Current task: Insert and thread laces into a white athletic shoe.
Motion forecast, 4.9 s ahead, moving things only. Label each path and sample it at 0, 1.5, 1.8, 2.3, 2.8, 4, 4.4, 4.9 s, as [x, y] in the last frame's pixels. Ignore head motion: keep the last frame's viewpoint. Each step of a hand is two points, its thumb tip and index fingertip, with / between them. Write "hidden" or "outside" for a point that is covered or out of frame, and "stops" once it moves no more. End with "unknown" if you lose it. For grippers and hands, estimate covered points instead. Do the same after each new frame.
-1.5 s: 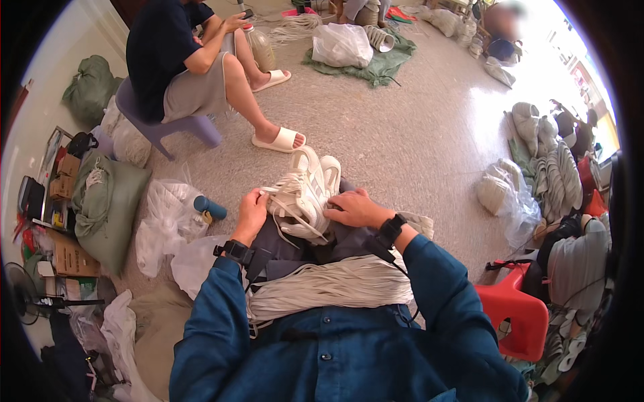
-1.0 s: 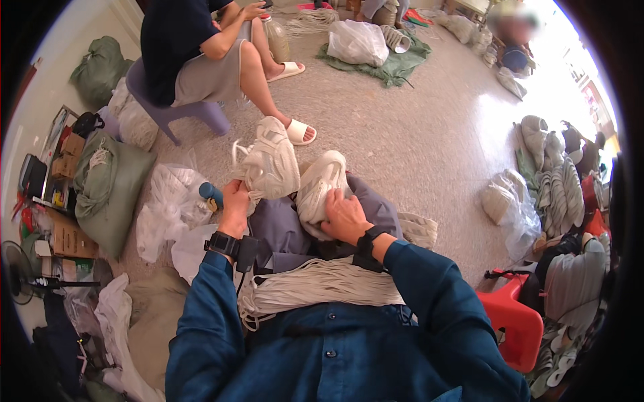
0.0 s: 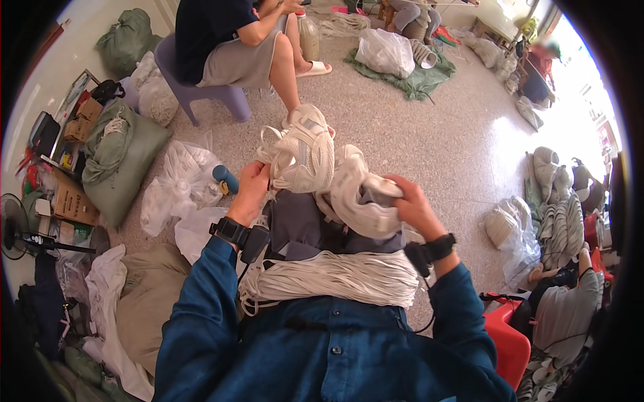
stack of white shoe uppers: [360, 195] [334, 191] stops
flat white shoelace: hidden hidden hidden hidden [332, 257] [354, 251] [321, 251] [364, 203]
left hand: [271, 161]/[279, 162] [320, 218]/[315, 183] [311, 220]/[316, 187] [320, 264]/[323, 249] [329, 270]/[328, 262] [260, 257]/[261, 257] [139, 208]/[144, 200] [333, 226]/[327, 221]
right hand: [396, 199]/[384, 181] [345, 229]/[360, 194] [344, 228]/[357, 197] [344, 266]/[347, 261] [343, 262]/[343, 259] [482, 228]/[478, 224] [485, 236]/[483, 228] [391, 208]/[389, 208]

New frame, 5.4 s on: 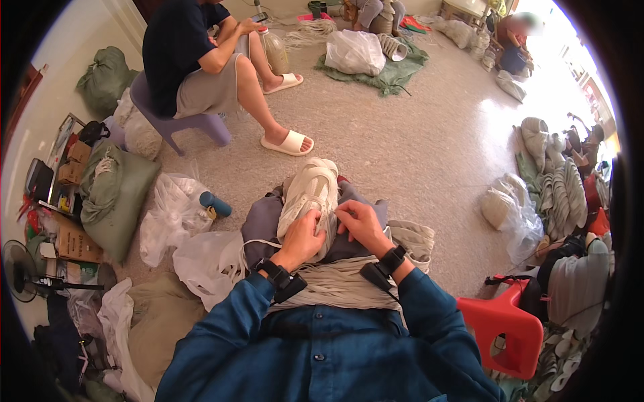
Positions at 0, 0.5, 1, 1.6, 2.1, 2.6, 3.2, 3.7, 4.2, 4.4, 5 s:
flat white shoelace: [330, 216] [331, 205] [331, 210] [324, 223] [324, 218] [330, 207] [341, 210] [341, 238] [340, 246] [347, 245] [347, 246]
left hand: [325, 229]/[321, 215] [333, 231]/[327, 210] [335, 236]/[329, 212] [321, 224]/[330, 226] [307, 222]/[310, 233] [278, 232]/[276, 232] [277, 292]/[281, 296] [302, 255]/[306, 256] [331, 249]/[333, 248] [311, 253]/[314, 256] [324, 243]/[325, 245]
right hand: [338, 213]/[337, 215] [339, 200]/[341, 202] [339, 204]/[342, 204] [328, 217]/[341, 218] [332, 218]/[338, 213] [402, 181]/[389, 175] [400, 217]/[396, 210] [400, 221]/[394, 230] [354, 248]/[347, 249] [401, 232]/[400, 236] [437, 209]/[435, 200]

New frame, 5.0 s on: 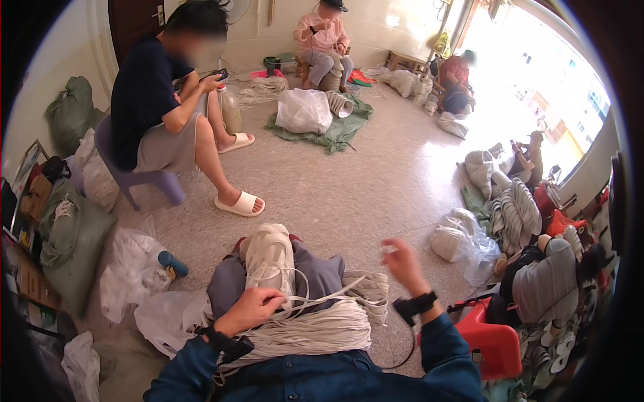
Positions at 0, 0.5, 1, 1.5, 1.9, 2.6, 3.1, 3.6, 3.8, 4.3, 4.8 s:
flat white shoelace: [305, 299] [290, 287] [277, 276] [281, 270] [282, 268] [281, 271] [279, 272] [282, 271] [281, 274] [278, 266] [265, 272]
left hand: [283, 299]/[285, 301] [282, 292]/[282, 290] [276, 289]/[275, 286] [272, 287]/[269, 287] [267, 263]/[259, 246] [275, 267]/[277, 256] [273, 267]/[278, 255] [272, 264]/[272, 253] [274, 267]/[274, 257] [272, 264]/[268, 253] [263, 284]/[258, 274]
right hand: [384, 256]/[381, 248] [298, 292]/[296, 290] [285, 291]/[284, 287] [289, 272]/[292, 273] [288, 270]/[291, 275] [286, 272]/[288, 278] [283, 273]/[286, 280] [284, 275]/[289, 276] [284, 277]/[287, 279] [274, 274]/[275, 268] [276, 273]/[274, 267]

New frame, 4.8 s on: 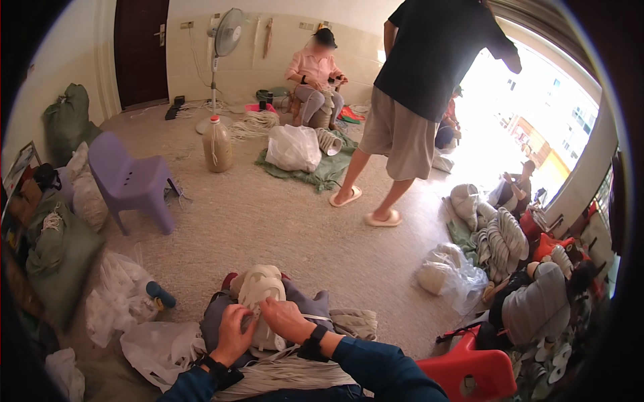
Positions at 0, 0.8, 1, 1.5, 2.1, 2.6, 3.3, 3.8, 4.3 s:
flat white shoelace: [258, 312] [278, 343] [280, 345] [268, 309] [281, 307] [272, 305] [285, 307] stops
left hand: [256, 323]/[251, 314] [267, 323]/[270, 314] [266, 319]/[270, 310] [261, 313]/[258, 310] [270, 325]/[271, 327] [258, 317]/[261, 317] [225, 324]/[226, 324] [246, 323]/[244, 323] [256, 305]/[256, 305]
right hand: [269, 313]/[267, 307] [269, 298]/[271, 294] [268, 293]/[269, 291] [269, 323]/[267, 307] [267, 315]/[267, 311] [287, 258]/[283, 256] [338, 286]/[329, 289] [325, 306]/[318, 311] [347, 303]/[344, 294]

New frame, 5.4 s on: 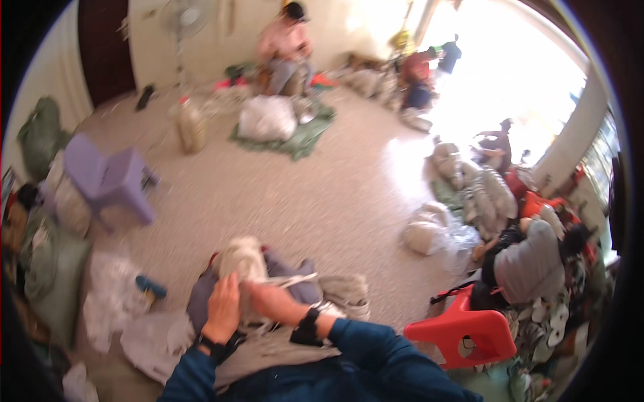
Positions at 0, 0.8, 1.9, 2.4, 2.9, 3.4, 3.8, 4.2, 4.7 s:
flat white shoelace: [282, 282] [278, 277] [279, 276] [279, 278] [275, 279] [270, 288] [267, 284] [256, 293] [259, 279]
left hand: [236, 295]/[232, 274] [231, 282]/[230, 276] [231, 280]/[232, 279] [231, 282]/[231, 279] [232, 287]/[228, 283] [238, 288]/[231, 283] [246, 302]/[243, 296] [241, 298]/[240, 297] [232, 295]/[235, 290]
right hand: [252, 297]/[247, 289] [246, 290]/[245, 287] [238, 285]/[241, 285] [239, 286]/[242, 285] [238, 296]/[241, 299] [292, 267]/[286, 278] [296, 252]/[290, 251] [258, 276]/[256, 276] [245, 294]/[244, 292]

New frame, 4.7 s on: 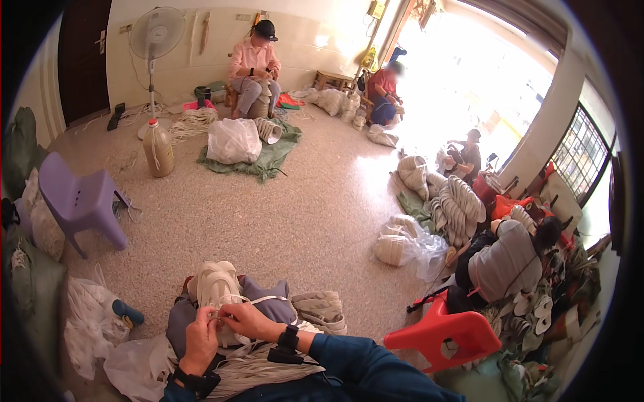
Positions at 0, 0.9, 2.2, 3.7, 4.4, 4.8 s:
flat white shoelace: [238, 301] [241, 300] [247, 317] [265, 326] [248, 323] [255, 326]
left hand: [213, 318]/[215, 313] [234, 323]/[211, 304] [243, 330]/[243, 334] [249, 336]/[246, 338] [243, 337]/[240, 341] [250, 340]/[247, 338]
right hand: [225, 317]/[223, 315] [222, 314]/[222, 310] [277, 284]/[272, 287] [304, 310]/[300, 317] [275, 310]/[271, 305] [274, 303]/[268, 298]

